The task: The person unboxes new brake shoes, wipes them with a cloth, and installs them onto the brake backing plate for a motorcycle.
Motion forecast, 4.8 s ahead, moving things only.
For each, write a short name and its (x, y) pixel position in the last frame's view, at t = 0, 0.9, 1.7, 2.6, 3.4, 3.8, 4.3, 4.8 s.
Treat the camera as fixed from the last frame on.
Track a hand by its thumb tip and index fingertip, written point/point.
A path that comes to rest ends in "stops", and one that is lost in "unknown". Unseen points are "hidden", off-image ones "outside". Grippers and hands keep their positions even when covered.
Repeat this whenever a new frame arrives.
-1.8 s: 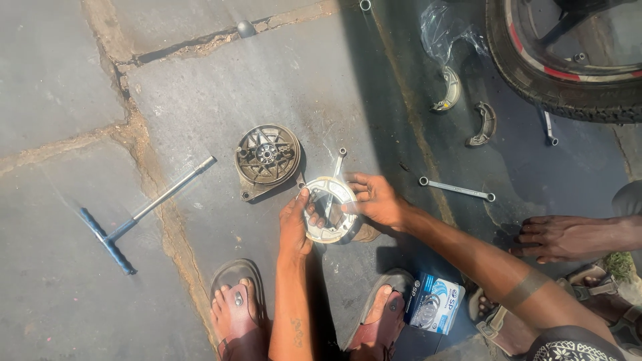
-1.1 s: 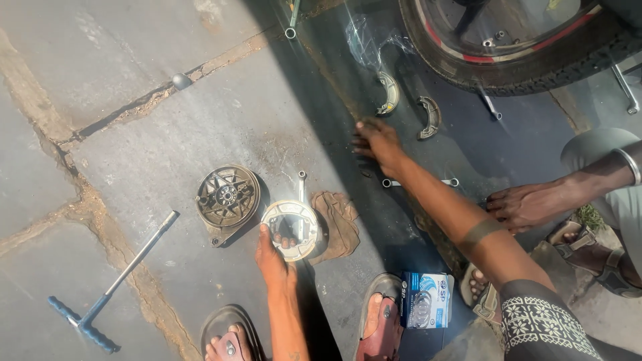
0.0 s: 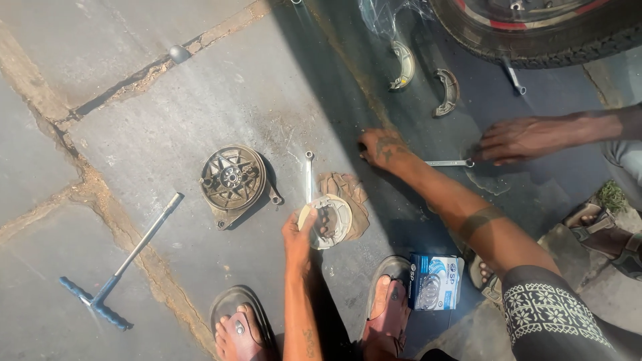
new pair of brake shoes: (326, 222) (325, 235) (324, 220) (325, 227) (331, 224) stops
left hand: (316, 210)/(317, 207) (315, 225)/(309, 214) (320, 216)/(313, 201) stops
right hand: (363, 156)/(361, 148) (337, 189)/(329, 177) (336, 209)/(332, 205) (327, 221)/(324, 194) (330, 218)/(323, 204) stops

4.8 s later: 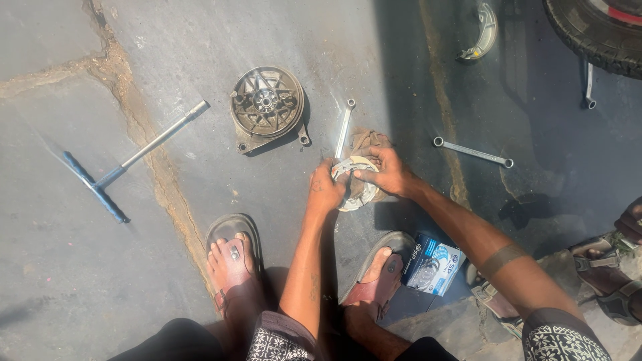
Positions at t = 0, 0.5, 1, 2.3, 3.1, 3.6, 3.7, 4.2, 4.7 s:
new pair of brake shoes: (354, 183) (354, 184) (354, 183) (359, 177) (359, 182) (360, 182) (360, 183) (362, 181) (390, 175)
left hand: (346, 173)/(340, 165) (347, 175)/(341, 159) (350, 177)/(342, 171) (311, 148)/(346, 161) (325, 150)/(349, 162) (327, 151)/(351, 161) (326, 152)/(351, 162) (333, 149)/(354, 158) (396, 157)/(392, 157)
right hand: (356, 175)/(352, 160) (356, 177)/(353, 161) (355, 178)/(353, 167) (360, 154)/(345, 140) (359, 164)/(345, 150) (360, 160)/(346, 151) (359, 162)/(346, 153) (358, 162)/(350, 151) (397, 166)/(378, 141)

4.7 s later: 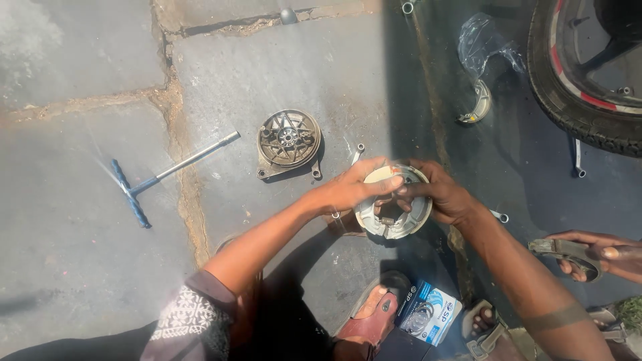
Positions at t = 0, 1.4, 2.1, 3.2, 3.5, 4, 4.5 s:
new pair of brake shoes: (393, 203) (302, 271) (330, 254) (318, 196) (308, 188) (245, 196) (251, 198)
round metal brake backing plate: (289, 140) (289, 140) (289, 140) (289, 140) (289, 140) (293, 137) (296, 116)
left hand: (398, 185)/(396, 187) (282, 294)/(294, 268) (320, 267)/(327, 249) (302, 191)/(308, 163) (274, 196)/(293, 188) (221, 204)/(229, 197) (231, 203)/(236, 195)
right hand: (399, 195)/(384, 174) (311, 300)/(306, 243) (346, 282)/(328, 232) (338, 184)/(329, 182) (334, 179)/(323, 178) (304, 158)/(324, 146) (314, 123)/(323, 102)

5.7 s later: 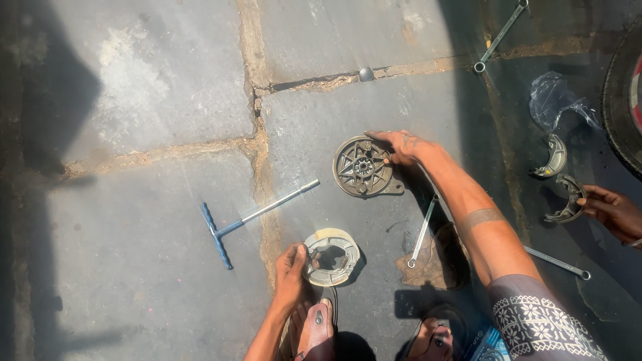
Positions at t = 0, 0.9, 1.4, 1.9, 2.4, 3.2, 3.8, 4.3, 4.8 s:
new pair of brake shoes: (330, 257) (377, 272) (356, 239) (340, 230) (354, 214) (353, 154) (346, 128) (350, 146) (361, 161)
round metal brake backing plate: (363, 167) (375, 175) (364, 166) stops
left hand: (303, 248)/(315, 249) (363, 247)/(364, 251) (349, 207)/(353, 214) (349, 209)/(353, 212) (344, 204)/(354, 204) (359, 165)/(356, 157) (356, 172)/(350, 161) (356, 185)/(348, 175) (356, 193)/(348, 180)
right hand: (388, 164)/(367, 133) (389, 167)/(386, 140) (358, 201)/(353, 203) (371, 208)/(353, 201) (386, 198)/(362, 189) (363, 161)/(368, 153) (360, 163)/(368, 155) (360, 177)/(368, 170) (362, 185)/(372, 176)

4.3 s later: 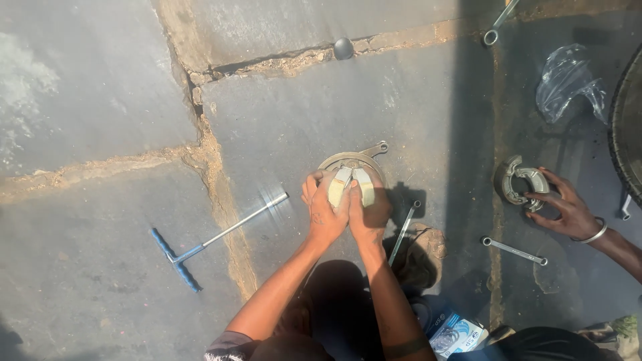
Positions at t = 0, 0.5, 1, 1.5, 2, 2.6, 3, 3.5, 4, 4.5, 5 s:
new pair of brake shoes: (351, 188) (362, 196) (363, 207) (365, 189) stops
silver ring spanner: (403, 233) (403, 233) (403, 233) (403, 233) (405, 221) (415, 204) outside (359, 186) (341, 158) (387, 169) (372, 148)
left hand: (349, 190)/(339, 173) (348, 192)/(338, 171) (345, 193)/(337, 171) (345, 185)/(331, 159) (323, 187)/(306, 148) (317, 171)/(324, 132) (296, 143)/(288, 111) (284, 141)/(277, 106) (286, 139)/(280, 107) (282, 139)/(274, 109) (280, 139)/(274, 109)
right hand: (355, 184)/(365, 169) (356, 186)/(369, 172) (361, 187)/(365, 174) (368, 177)/(384, 172) (406, 184)/(421, 183) (413, 201)/(420, 202) outside (356, 220)/(367, 200) (347, 201)/(351, 179) (385, 195)/(400, 175) (370, 182)/(381, 159)

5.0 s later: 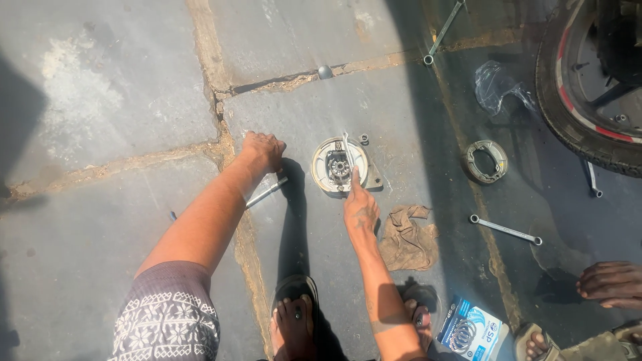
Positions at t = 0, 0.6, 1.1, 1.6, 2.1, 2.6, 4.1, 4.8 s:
new pair of brake shoes: (339, 165) (339, 165) (339, 165) (339, 165) (339, 165) (339, 165) (342, 206) (339, 211)
round metal brake backing plate: (341, 167) (341, 167) (341, 167) (341, 167) (341, 167) (341, 167) (352, 208) (351, 211)
silver ring spanner: (350, 159) (334, 188) (348, 177) (338, 179) (350, 146) (386, 186) (376, 182) (376, 182)
left hand: (282, 167)/(276, 149) (280, 169)/(274, 152) (279, 168)/(273, 150) (280, 172)/(276, 154) (284, 170)/(279, 154) (298, 169)/(294, 146) (330, 193)/(355, 170) (333, 207)/(368, 180)
right hand: (354, 187)/(358, 162) (345, 216)/(343, 194) (349, 208)/(355, 190) (346, 206)/(349, 187) (349, 173)/(357, 152) (379, 202)/(386, 192) (372, 238)/(372, 228) (365, 240)/(363, 235)

